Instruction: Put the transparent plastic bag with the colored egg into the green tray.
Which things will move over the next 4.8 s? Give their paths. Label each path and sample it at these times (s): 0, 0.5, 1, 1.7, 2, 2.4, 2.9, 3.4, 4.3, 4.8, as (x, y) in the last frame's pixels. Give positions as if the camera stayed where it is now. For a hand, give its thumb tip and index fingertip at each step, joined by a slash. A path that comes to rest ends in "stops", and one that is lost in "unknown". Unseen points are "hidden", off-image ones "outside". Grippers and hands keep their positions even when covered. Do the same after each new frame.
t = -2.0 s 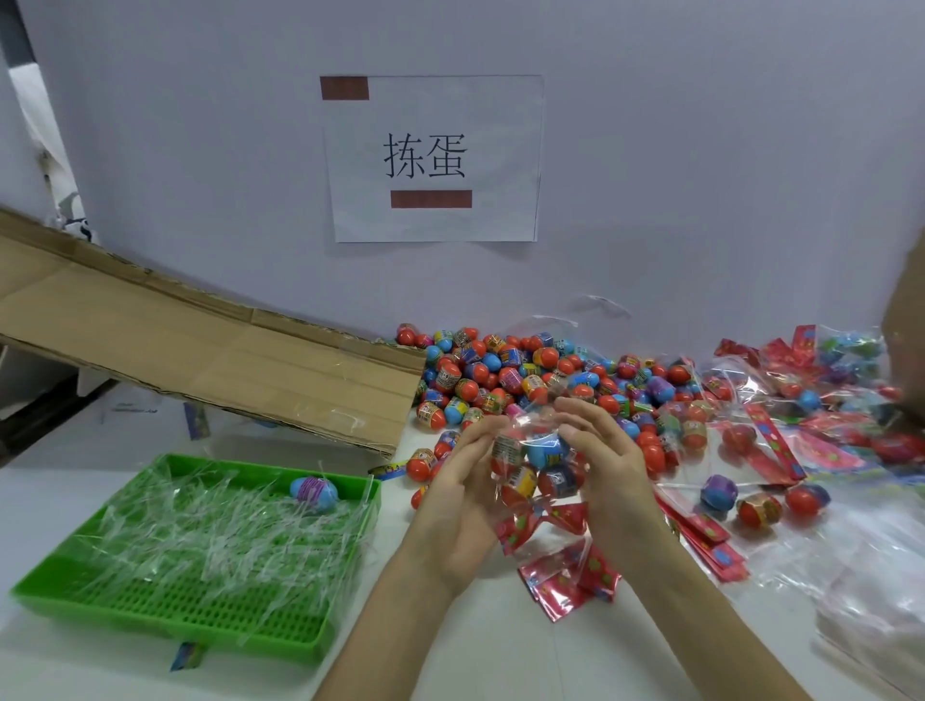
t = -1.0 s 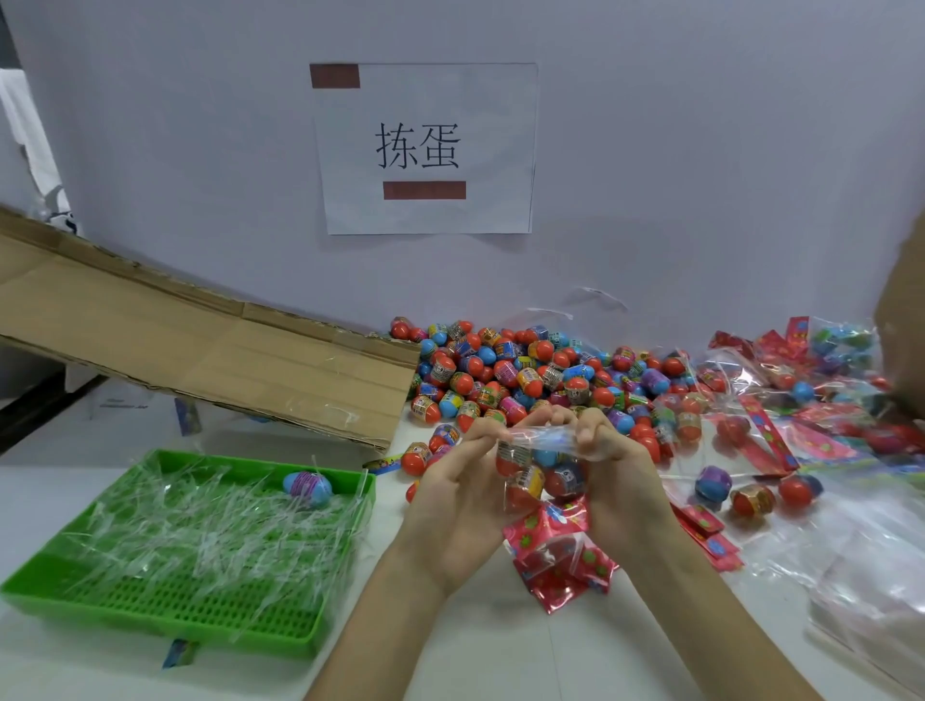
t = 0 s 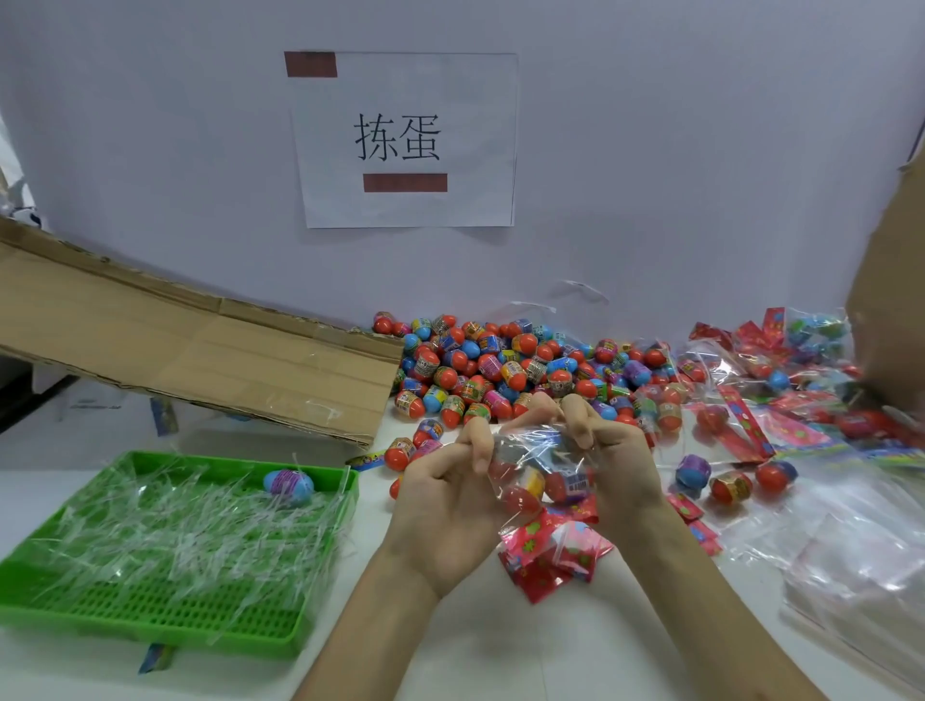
clear red-topped bag of colored eggs: (541, 477) (544, 482) (525, 469) (503, 450) (501, 451) (505, 449) (506, 456) (511, 463) (521, 471) (521, 474)
left hand: (492, 445)/(487, 464) (541, 478)/(497, 468) (516, 477)/(475, 459) (496, 462)/(456, 456) (497, 474)/(465, 463) (494, 470)/(457, 460) (500, 476)/(463, 461) (495, 480)/(496, 432) (492, 432)/(495, 418) (494, 440)/(498, 442)
right hand: (562, 435)/(584, 440) (563, 437)/(579, 442) (517, 451)/(548, 438) (508, 412)/(501, 405) (516, 420)/(519, 419) (535, 424)/(535, 434) (523, 446)/(510, 441) (537, 460)/(520, 436) (520, 426)/(520, 426) (515, 429)/(518, 435)

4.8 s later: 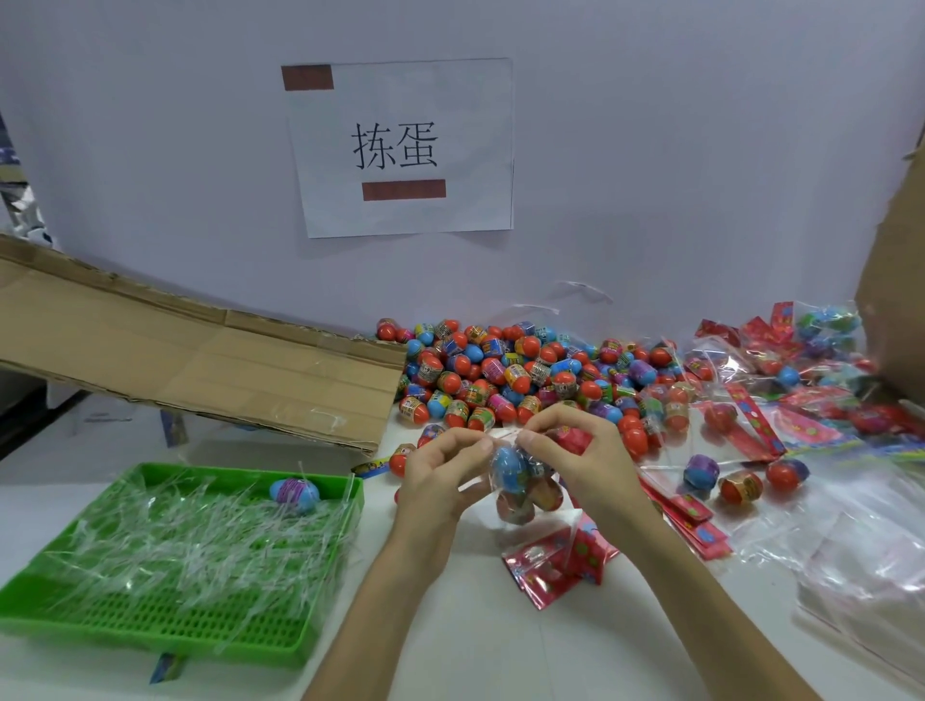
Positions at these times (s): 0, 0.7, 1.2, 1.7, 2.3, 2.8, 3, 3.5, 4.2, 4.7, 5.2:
clear red-topped bag of colored eggs: (525, 478) (531, 491) (536, 500) (552, 501) (552, 506) (538, 510) (536, 515) (506, 529) (519, 434) (513, 434) (488, 437)
left hand: (497, 444)/(500, 447) (498, 447)/(503, 444) (505, 474)/(511, 468) (514, 470)/(525, 461) (506, 468)/(508, 477) (513, 459)/(491, 477) (512, 459)/(488, 461) (510, 453)/(493, 438) (489, 439)/(488, 441) (482, 434)/(502, 430) (464, 424)/(470, 408)
right hand: (517, 433)/(521, 439) (519, 432)/(520, 439) (519, 445)/(521, 456) (533, 446)/(536, 452) (533, 446)/(535, 450) (521, 452)/(523, 418) (519, 456)/(528, 433) (507, 484)/(511, 489) (550, 423)/(552, 429) (553, 430)/(545, 432) (567, 427)/(547, 419)

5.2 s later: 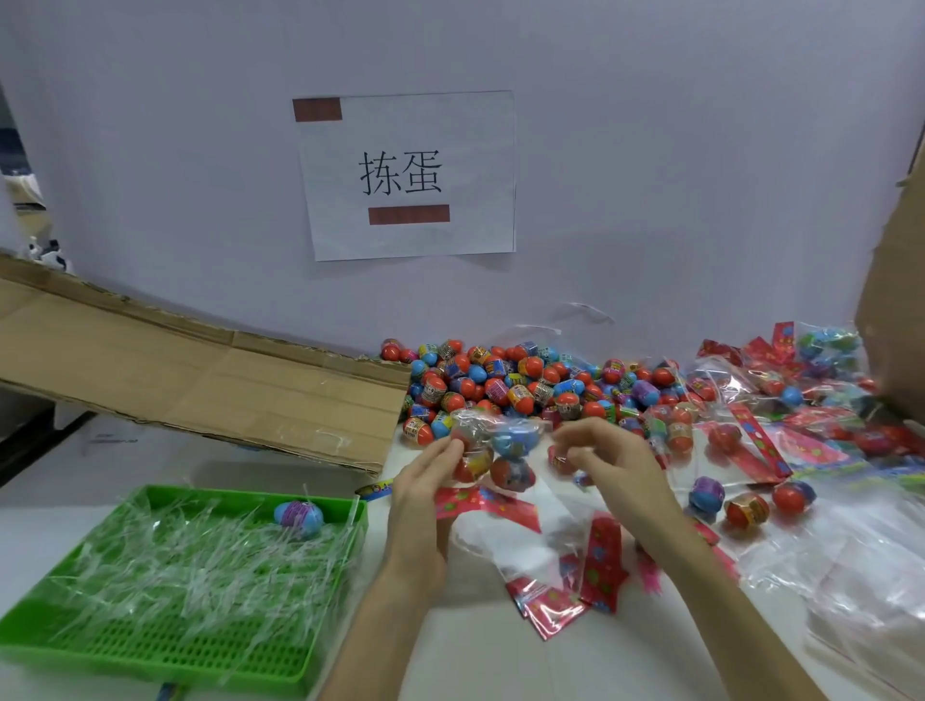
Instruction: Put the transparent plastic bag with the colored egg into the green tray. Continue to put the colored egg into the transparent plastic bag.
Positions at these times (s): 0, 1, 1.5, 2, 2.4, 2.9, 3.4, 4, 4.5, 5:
clear red-topped bag of colored eggs: (493, 460) (498, 532) (501, 530) (640, 301) hidden hidden hidden hidden hidden hidden
clear bag with red floral header: (559, 551) (559, 551) (559, 551) (559, 551) (559, 551) (576, 530) (577, 518) (562, 446) (517, 461) (515, 425)
left hand: (469, 447)/(475, 430) (503, 494)/(511, 492) (502, 484)/(507, 472) (446, 440)/(468, 443) (496, 470)/(508, 475) (494, 493)/(516, 489) (482, 475)/(487, 453) (495, 461)/(524, 481) (446, 424)/(512, 439) (482, 466)/(485, 472)
right hand: (571, 449)/(551, 441) (522, 491)/(532, 490) (512, 495)/(510, 470) (675, 332)/(661, 319) (647, 395)/(635, 378) (531, 560)/(519, 507) (549, 468)/(540, 478) (572, 427)/(564, 433) (535, 481)/(522, 478) (560, 457)/(533, 434)

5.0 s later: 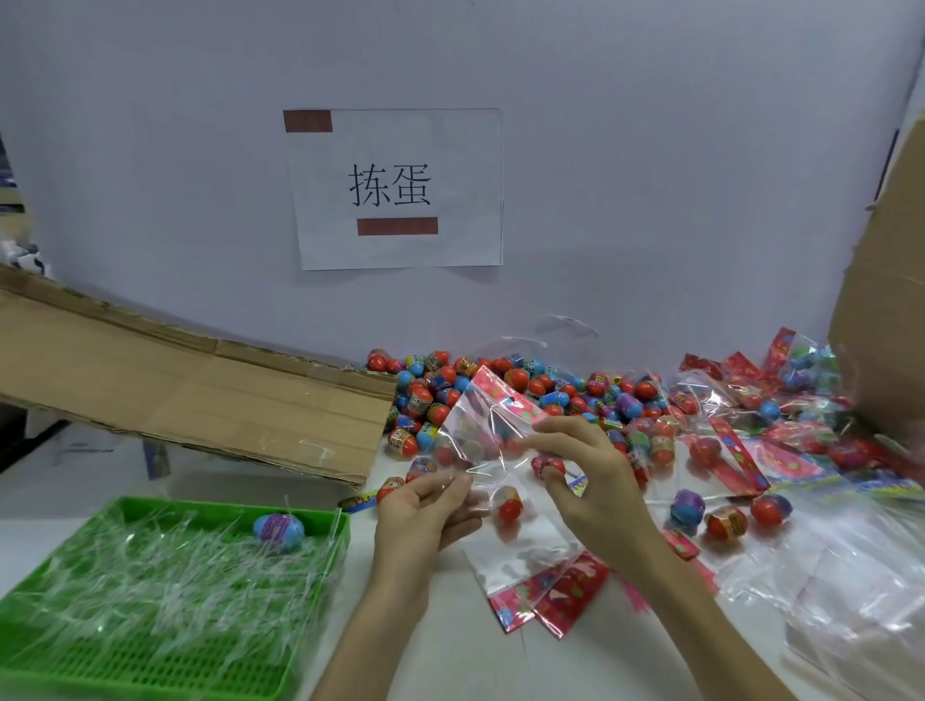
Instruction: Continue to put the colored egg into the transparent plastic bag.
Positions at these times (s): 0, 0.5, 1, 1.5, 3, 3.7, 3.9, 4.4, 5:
clear bag with red floral header: (499, 438) (479, 451) (491, 439) (450, 464) (414, 463) (415, 456) (418, 457) (423, 447) (407, 449)
red egg with yellow wrapper: (507, 506) (507, 506) (507, 506) (507, 506) (470, 476) (500, 454) (485, 465) (443, 487) (413, 481)
left hand: (466, 478)/(469, 485) (516, 480)/(515, 466) (490, 463)/(496, 450) (460, 455)/(465, 463) (417, 440)/(437, 429) (430, 451)/(454, 435) (429, 448)/(454, 432) (443, 458)/(459, 444) (433, 458)/(447, 450)
right hand: (544, 469)/(517, 447) (497, 483)/(488, 454) (530, 455)/(518, 449) (506, 483)/(503, 484) (492, 487)/(492, 461) (512, 468)/(524, 454) (500, 477)/(512, 462) (496, 494)/(468, 474) (540, 459)/(543, 429)

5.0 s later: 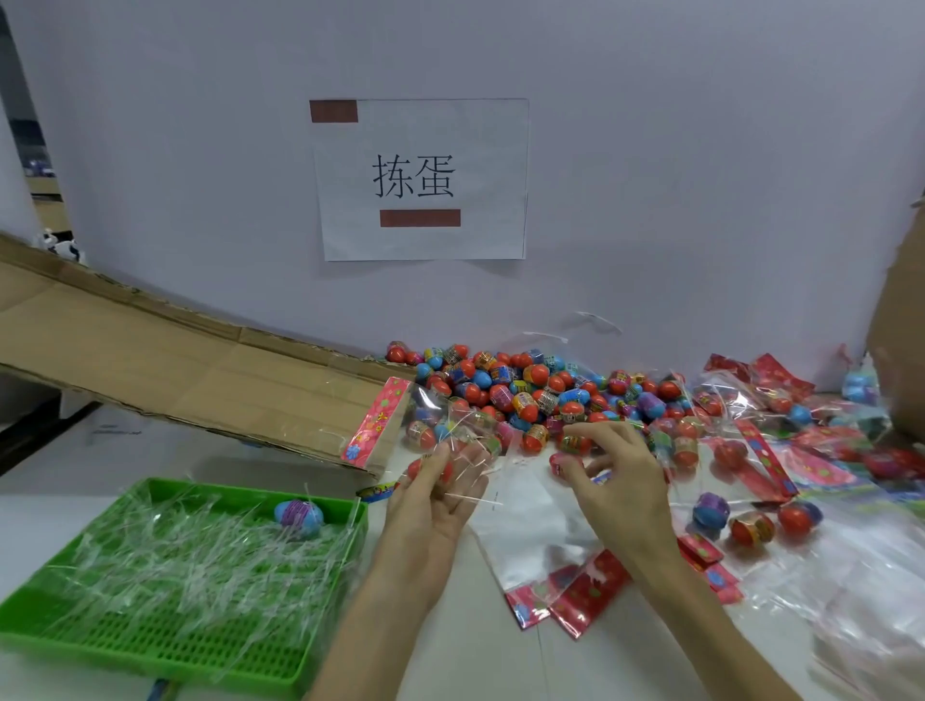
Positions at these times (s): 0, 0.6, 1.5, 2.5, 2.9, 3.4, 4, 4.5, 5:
clear bag with red floral header: (426, 441) (428, 443) (406, 439) (428, 452) (422, 452) (425, 449) (416, 448) (424, 448) (409, 452)
red egg with yellow wrapper: (437, 473) (435, 473) (416, 468) (446, 483) (434, 477) (436, 476) (433, 475) (431, 473) (411, 472)
red egg with pink wrapper: (564, 464) (574, 461) (538, 466) (469, 458) (458, 452) (462, 454) (454, 451) (452, 433) (403, 437)
red egg with green wrapper: hidden hidden (506, 450) (477, 487) (470, 482) (470, 482) (469, 480) (482, 488) (452, 466)
blue egg with purple wrapper: (615, 449) (615, 449) (615, 449) (615, 449) (615, 449) (607, 460) (499, 458) (484, 448) (430, 434)
left hand: (452, 451)/(466, 443) (448, 449)/(465, 443) (416, 434)/(434, 430) (445, 444)/(477, 448) (440, 446)/(468, 443) (441, 446)/(466, 439) (434, 442)/(464, 440) (461, 449)/(482, 443) (428, 444)/(450, 432)
right hand: (560, 455)/(564, 426) (559, 460)/(559, 447) (535, 445)/(500, 430) (495, 454)/(489, 443) (522, 452)/(497, 432) (608, 459)/(588, 442) (507, 453)/(505, 433) (500, 462)/(499, 446) (492, 455)/(514, 438)

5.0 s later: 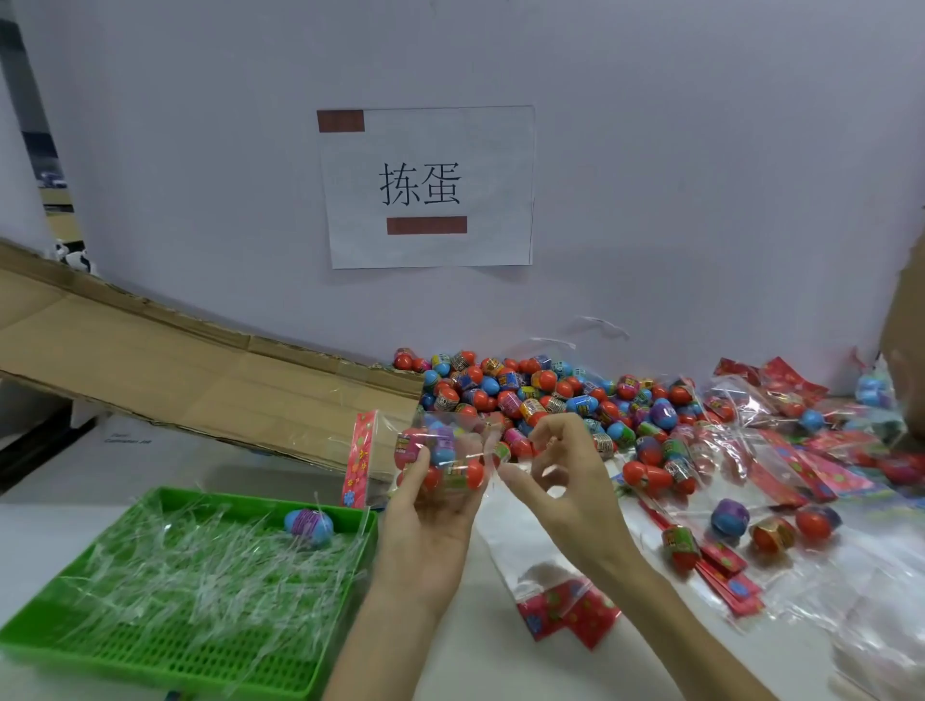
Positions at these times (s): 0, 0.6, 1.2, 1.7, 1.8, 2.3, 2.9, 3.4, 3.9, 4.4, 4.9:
clear bag with red floral header: (419, 460) (452, 462) (472, 461) (542, 459) (548, 483) (520, 490) (521, 506) (504, 502) (505, 513) (503, 514) (511, 540)
red egg with yellow wrapper: (421, 480) (435, 479) (456, 479) (546, 481) (551, 504) (543, 506) (541, 519) (525, 515) (525, 524) (524, 523) (535, 552)
red egg with pink wrapper: (413, 445) (445, 442) (457, 445) (527, 449) (526, 473) (510, 514) (507, 530) (489, 522) (489, 536) (489, 536) (500, 559)
red egg with green wrapper: (462, 474) (480, 476) (498, 477) (586, 466) (594, 480) (537, 459) (534, 480) (518, 471) (521, 483) (518, 481) (531, 509)
blue egg with purple wrapper: (441, 442) (472, 455) (487, 450) (565, 442) (560, 457) (508, 470) (499, 488) (488, 487) (485, 500) (485, 498) (503, 521)
left hand: (437, 452)/(460, 439) (493, 468)/(511, 464) (502, 467)/(534, 470) (541, 482)/(446, 420) (542, 480)/(470, 411) (511, 474)/(496, 447) (508, 480)/(511, 473) (478, 461)/(482, 439) (470, 457)/(476, 450) (465, 454)/(476, 447) (489, 470)/(500, 455)
right hand: (502, 462)/(525, 445) (484, 477)/(498, 449) (509, 456)/(504, 456) (578, 431)/(569, 439) (573, 440)/(564, 449) (550, 424)/(535, 423) (520, 445)/(520, 453) (516, 457)/(509, 450) (514, 462)/(509, 466) (530, 453)/(519, 451) (524, 462)/(516, 456)

